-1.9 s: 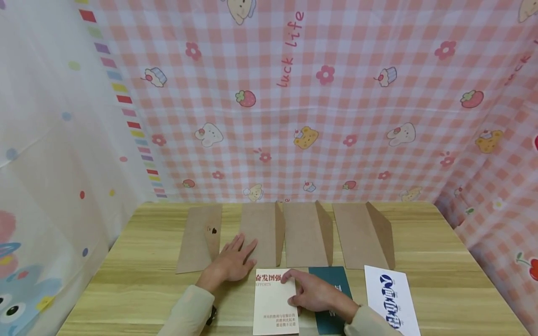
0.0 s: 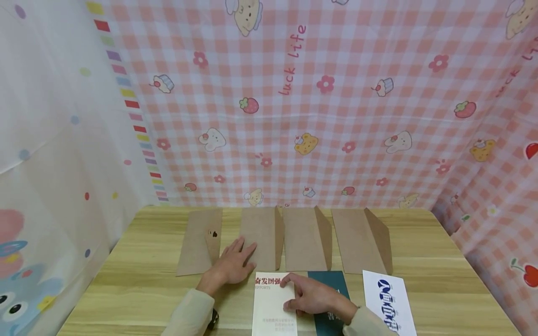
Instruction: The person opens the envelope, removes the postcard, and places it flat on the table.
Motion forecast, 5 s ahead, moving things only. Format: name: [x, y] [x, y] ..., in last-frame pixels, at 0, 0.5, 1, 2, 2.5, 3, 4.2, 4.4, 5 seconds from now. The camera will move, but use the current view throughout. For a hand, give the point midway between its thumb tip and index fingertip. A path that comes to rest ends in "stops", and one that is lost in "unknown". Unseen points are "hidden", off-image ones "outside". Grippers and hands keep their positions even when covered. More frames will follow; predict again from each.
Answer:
left hand: [255, 249] [251, 246] [236, 239] [207, 237] [204, 239] [203, 242] [206, 246] stops
right hand: [280, 291] [272, 280] [264, 266] [246, 249] [234, 246] [222, 247] [212, 253] stops

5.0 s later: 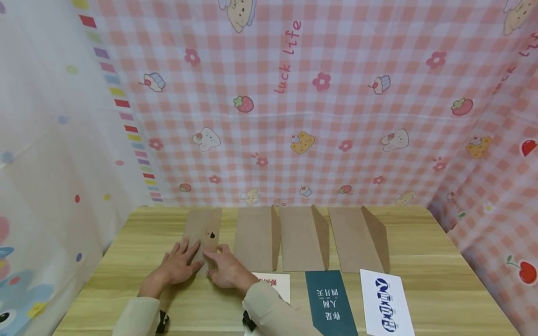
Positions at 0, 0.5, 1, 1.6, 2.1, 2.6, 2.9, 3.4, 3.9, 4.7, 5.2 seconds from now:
right hand: [207, 256] [207, 255] [210, 254] [217, 249] [224, 243] [227, 245] [224, 246] [222, 240] stops

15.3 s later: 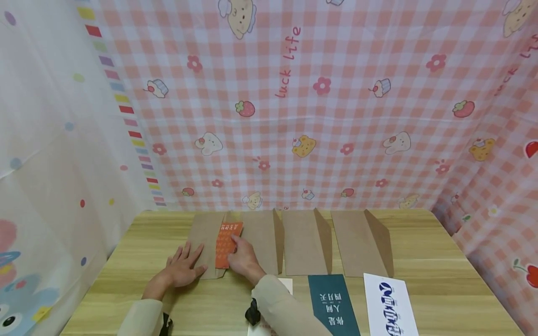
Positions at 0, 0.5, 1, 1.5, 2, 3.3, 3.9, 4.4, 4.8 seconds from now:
orange postcard: [225, 245] [227, 245] [227, 246] [229, 246] [230, 246] [234, 246] [237, 246] [239, 248] [240, 252]
right hand: [231, 241] [233, 241] [234, 241] [236, 241] [238, 241] [242, 241] [244, 242] [247, 244] [249, 246]

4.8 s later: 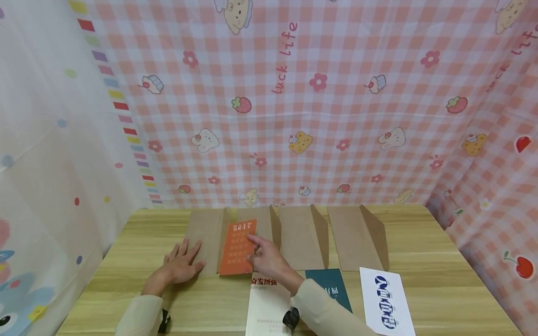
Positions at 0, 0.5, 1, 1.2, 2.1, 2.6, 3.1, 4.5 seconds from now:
orange postcard: [238, 248] [235, 255] [234, 262] [231, 266] [225, 281] [223, 287] [221, 292] [215, 300]
right hand: [246, 243] [243, 247] [242, 254] [239, 259] [233, 268] [231, 273] [229, 277] [228, 289]

